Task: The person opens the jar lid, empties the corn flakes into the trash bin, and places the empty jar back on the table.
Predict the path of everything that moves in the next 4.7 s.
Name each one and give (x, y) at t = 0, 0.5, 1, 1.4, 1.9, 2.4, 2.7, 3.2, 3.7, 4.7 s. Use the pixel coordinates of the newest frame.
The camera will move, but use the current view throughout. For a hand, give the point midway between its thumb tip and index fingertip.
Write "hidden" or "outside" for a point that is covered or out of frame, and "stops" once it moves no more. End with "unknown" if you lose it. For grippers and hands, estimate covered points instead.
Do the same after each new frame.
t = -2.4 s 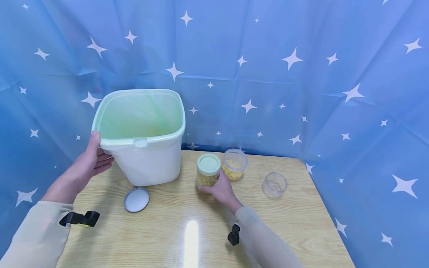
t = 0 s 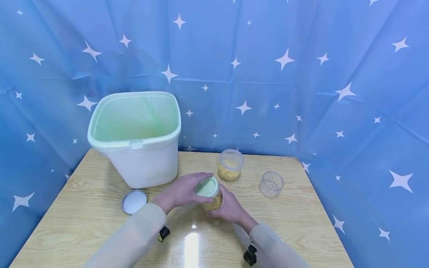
left hand: (218, 187) (216, 187) (216, 183) (210, 188) (210, 185) (206, 188) (207, 188) (208, 187) (210, 185) (206, 189)

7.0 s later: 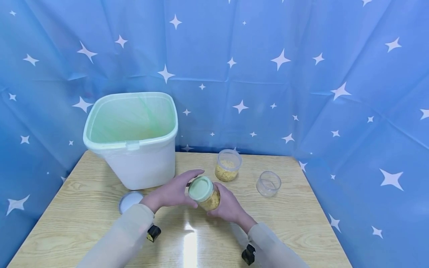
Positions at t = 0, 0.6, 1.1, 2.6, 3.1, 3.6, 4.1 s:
light green jar lid: (200, 188) (201, 188) (198, 185) (170, 191) (166, 197) (162, 201) (161, 203)
left hand: (206, 188) (207, 189) (205, 186) (178, 191) (173, 196) (168, 199) (164, 202)
right hand: (213, 199) (214, 199) (215, 199) (222, 198) stops

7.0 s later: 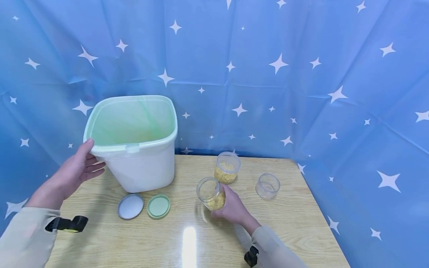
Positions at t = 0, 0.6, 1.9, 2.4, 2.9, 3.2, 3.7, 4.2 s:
clear corn flakes jar: (211, 194) (210, 185) (204, 131) (192, 118) (186, 107) (182, 104) (178, 102) (173, 104)
right hand: (218, 199) (217, 191) (214, 141) (206, 126) (202, 111) (199, 104) (194, 100) (191, 100)

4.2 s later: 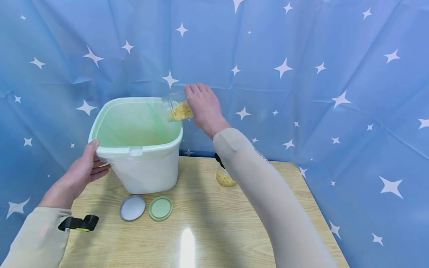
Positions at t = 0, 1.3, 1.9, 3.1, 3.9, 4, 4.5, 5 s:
clear corn flakes jar: (178, 106) (173, 108) (171, 109) (170, 109) (170, 109) stops
right hand: (196, 102) (192, 103) (191, 101) (189, 99) (188, 99) stops

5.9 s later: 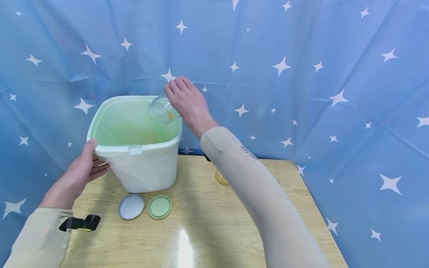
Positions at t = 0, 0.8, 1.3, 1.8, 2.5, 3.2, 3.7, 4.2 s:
clear corn flakes jar: (165, 109) (165, 106) (174, 101) (197, 102) (221, 121) (237, 145) (245, 159) (249, 176)
right hand: (183, 97) (183, 96) (195, 94) (215, 101) (233, 126) (244, 151) (248, 165) (252, 181)

